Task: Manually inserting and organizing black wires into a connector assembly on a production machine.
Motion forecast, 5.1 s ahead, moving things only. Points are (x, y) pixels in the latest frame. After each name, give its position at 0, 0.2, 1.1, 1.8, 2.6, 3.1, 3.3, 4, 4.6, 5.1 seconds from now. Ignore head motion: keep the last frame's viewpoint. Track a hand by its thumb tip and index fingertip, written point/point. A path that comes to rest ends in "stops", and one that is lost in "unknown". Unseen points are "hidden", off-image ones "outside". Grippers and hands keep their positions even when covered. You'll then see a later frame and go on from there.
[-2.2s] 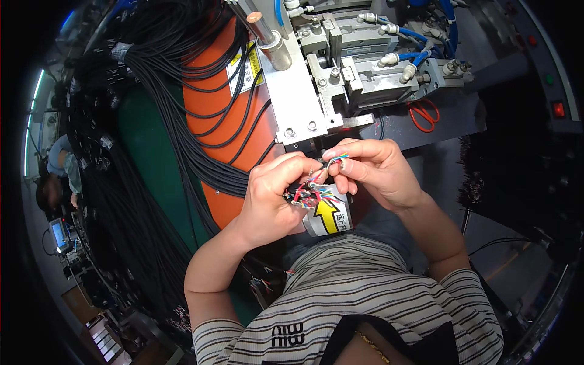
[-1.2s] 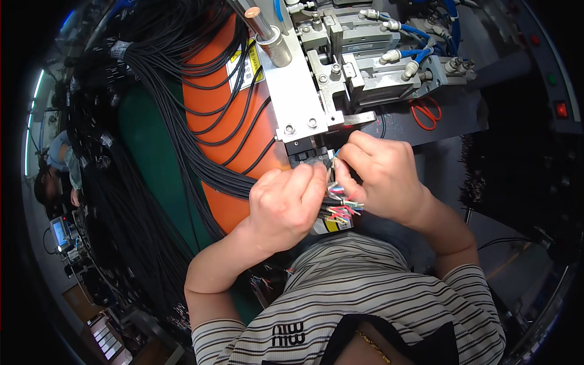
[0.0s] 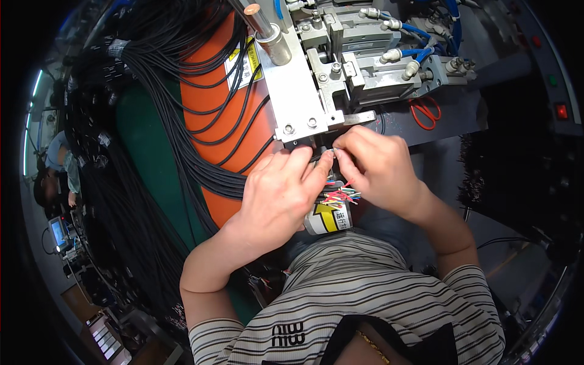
bundle of black cables with colored wire ends: (327, 193) (304, 197) (313, 194) (320, 196) (329, 201) (319, 195) (321, 194) (329, 193) (303, 197) (310, 198)
black cable with colored wire ends: hidden hidden (326, 163) (329, 163) (327, 165) (323, 154) (327, 152) (325, 151) hidden hidden
left hand: (305, 186)/(321, 156) (285, 188)/(299, 162) (306, 184)/(318, 159) (321, 184)/(323, 168) (314, 186)/(320, 171) (301, 192)/(318, 155) (304, 189)/(318, 155) (311, 183)/(320, 157) (296, 185)/(302, 161) (316, 190)/(320, 170)
right hand: (341, 154)/(342, 150) (342, 154)/(342, 148) (336, 159)/(328, 154) (330, 169)/(321, 150) (338, 159)/(339, 157) (340, 158)/(343, 155) (340, 156)/(343, 153) (338, 152)/(341, 148) (341, 174)/(330, 157) (335, 165)/(328, 157)

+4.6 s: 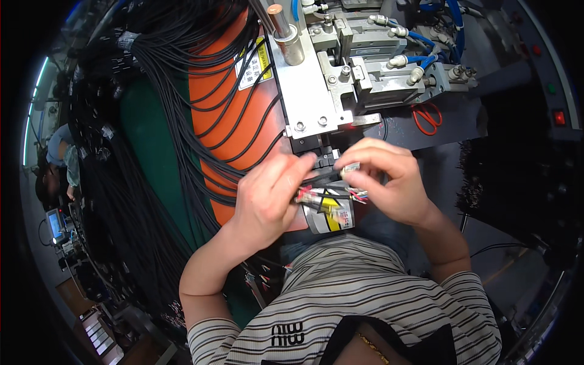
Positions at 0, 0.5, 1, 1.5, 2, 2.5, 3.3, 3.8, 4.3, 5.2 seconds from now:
bundle of black cables with colored wire ends: (310, 195) (317, 196) (323, 192) (320, 192) (319, 202) (330, 197) (321, 198) (337, 206) stops
black cable with colored wire ends: (332, 173) (335, 166) (332, 161) (335, 166) (337, 171) (335, 162) (334, 156) stops
left hand: (303, 183)/(310, 160) (323, 189)/(328, 169) (319, 179)/(324, 164) (321, 183)/(325, 168) (329, 183)/(324, 175) (319, 178)/(325, 168) (305, 195)/(331, 159) (321, 186)/(334, 156) (321, 186)/(334, 154) (323, 182)/(335, 153)
right hand: (348, 174)/(339, 157) (343, 165)/(336, 156) (347, 159)/(330, 154) (349, 161)/(338, 157) (348, 166)/(343, 164) (346, 159)/(351, 155) stops

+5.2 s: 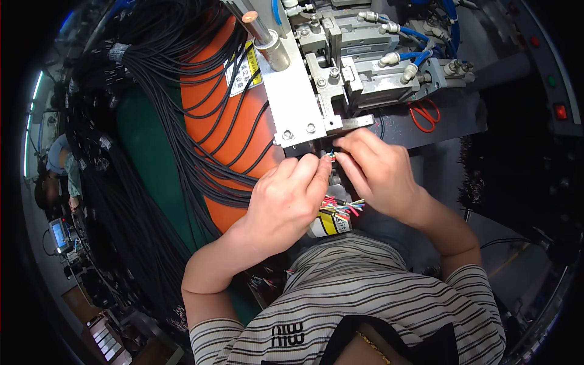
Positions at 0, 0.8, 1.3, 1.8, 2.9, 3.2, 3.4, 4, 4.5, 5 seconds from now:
bundle of black cables with colored wire ends: (330, 205) (302, 197) (302, 198) (319, 204) (315, 200) (328, 202) (333, 200) (332, 198) (335, 198) (298, 197)
black cable with colored wire ends: hidden (323, 176) (323, 162) (330, 166) (324, 159) (328, 157) (328, 156) (328, 154) (328, 154) (316, 160)
left hand: (314, 185)/(326, 157) (290, 177)/(296, 156) (316, 179)/(314, 162) (319, 185)/(319, 171) (304, 194)/(318, 161) (311, 192)/(327, 162) (315, 190)/(326, 161) (317, 183)/(323, 160) (319, 184)/(326, 158) (283, 188)/(294, 166)
right hand: (340, 159)/(343, 154) (338, 185)/(323, 168) (339, 160)/(324, 151) (332, 174)/(321, 153) (342, 164)/(346, 161) (342, 162)/(345, 160) (342, 163)/(345, 161) (341, 158)/(344, 156) (339, 157)/(343, 153) (340, 161)/(340, 154)

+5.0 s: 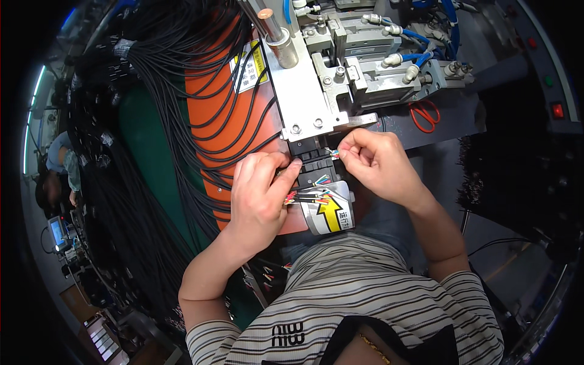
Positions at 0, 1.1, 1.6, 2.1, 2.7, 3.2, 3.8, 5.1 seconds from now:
bundle of black cables with colored wire ends: (301, 194) (322, 198) (307, 190) (325, 194) (326, 198) (334, 197) (297, 184) (307, 193)
black cable with colored wire ends: hidden (338, 164) (333, 165) (333, 158) (333, 154) (333, 153) hidden hidden
black cable with colored wire ends: hidden hidden hidden hidden hidden hidden (329, 181) (339, 173)
left hand: (286, 186)/(298, 163) (322, 184)/(333, 167) (326, 178)/(326, 167) (308, 185)/(328, 153) (306, 191)/(330, 155) (318, 184)/(333, 155) (288, 171)/(295, 146) (323, 190)/(332, 172)
right hand: (342, 160)/(342, 152) (340, 160)/(330, 147) (347, 159)/(332, 157) (348, 156)/(351, 154) (344, 159)/(347, 157) (345, 156)/(346, 151) (346, 195)/(333, 177) (343, 172)/(341, 166)

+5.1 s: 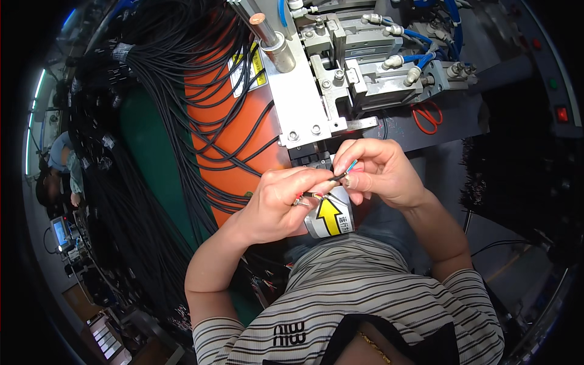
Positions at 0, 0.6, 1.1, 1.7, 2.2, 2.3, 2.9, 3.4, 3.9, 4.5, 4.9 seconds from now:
bundle of black cables with colored wire ends: (306, 197) (318, 200) (297, 191) (323, 198) (323, 199) (326, 200) (331, 193) (286, 194) (295, 194) (296, 192) (308, 196)
black cable with colored wire ends: (338, 177) (331, 171) (332, 176) (332, 168) (333, 157) (332, 157) (333, 156) hidden hidden hidden hidden
left hand: (322, 194)/(331, 177) (312, 189)/(322, 165) (316, 190)/(325, 188) (315, 185)/(324, 170) (306, 194)/(328, 161) (307, 195)/(329, 160) (314, 190)/(329, 158) (278, 185)/(288, 161) (319, 180)/(319, 168) (325, 182)/(326, 175) (326, 180)/(321, 183)
right hand: (341, 177)/(340, 171) (344, 171)/(327, 167) (343, 173)/(327, 169) (346, 164)/(350, 163) (344, 163)/(347, 161) (344, 164)/(345, 161) (341, 157)/(343, 151) (347, 181)/(338, 167) (344, 156)/(333, 147) (337, 170)/(327, 162) (340, 180)/(330, 154)

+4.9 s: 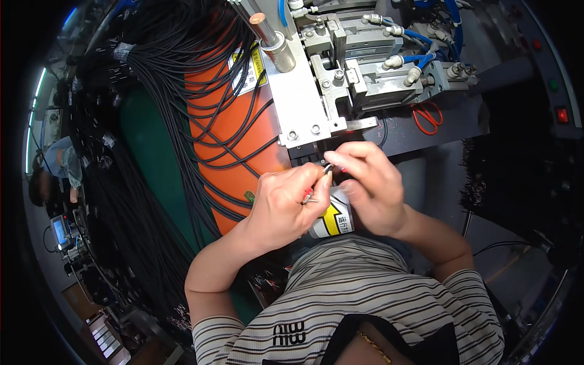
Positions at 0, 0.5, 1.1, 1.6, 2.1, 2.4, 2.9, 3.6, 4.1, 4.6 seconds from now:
bundle of black cables with colored wire ends: (308, 195) (304, 194) (317, 197) hidden hidden hidden (298, 198) (314, 195) (328, 201) (310, 192)
black cable with colored wire ends: (328, 169) (332, 166) (333, 158) (334, 155) (333, 154) (325, 159) hidden hidden hidden hidden
left hand: (326, 179)/(321, 182) (327, 183)/(325, 183) (310, 185)/(330, 156) (319, 183)/(330, 158) (317, 187)/(336, 156) (303, 187)/(318, 161) (303, 192)/(300, 152) (323, 186)/(322, 174) (327, 187)/(325, 178) (322, 189)/(323, 183)
right hand: (340, 179)/(329, 154) (341, 166)/(335, 161) (345, 163)/(348, 160) (345, 158)/(348, 156) (342, 156)/(344, 149) (341, 155)/(345, 147) (308, 203)/(300, 189) (348, 172)/(333, 164) (337, 174)/(333, 152) (347, 166)/(330, 165)

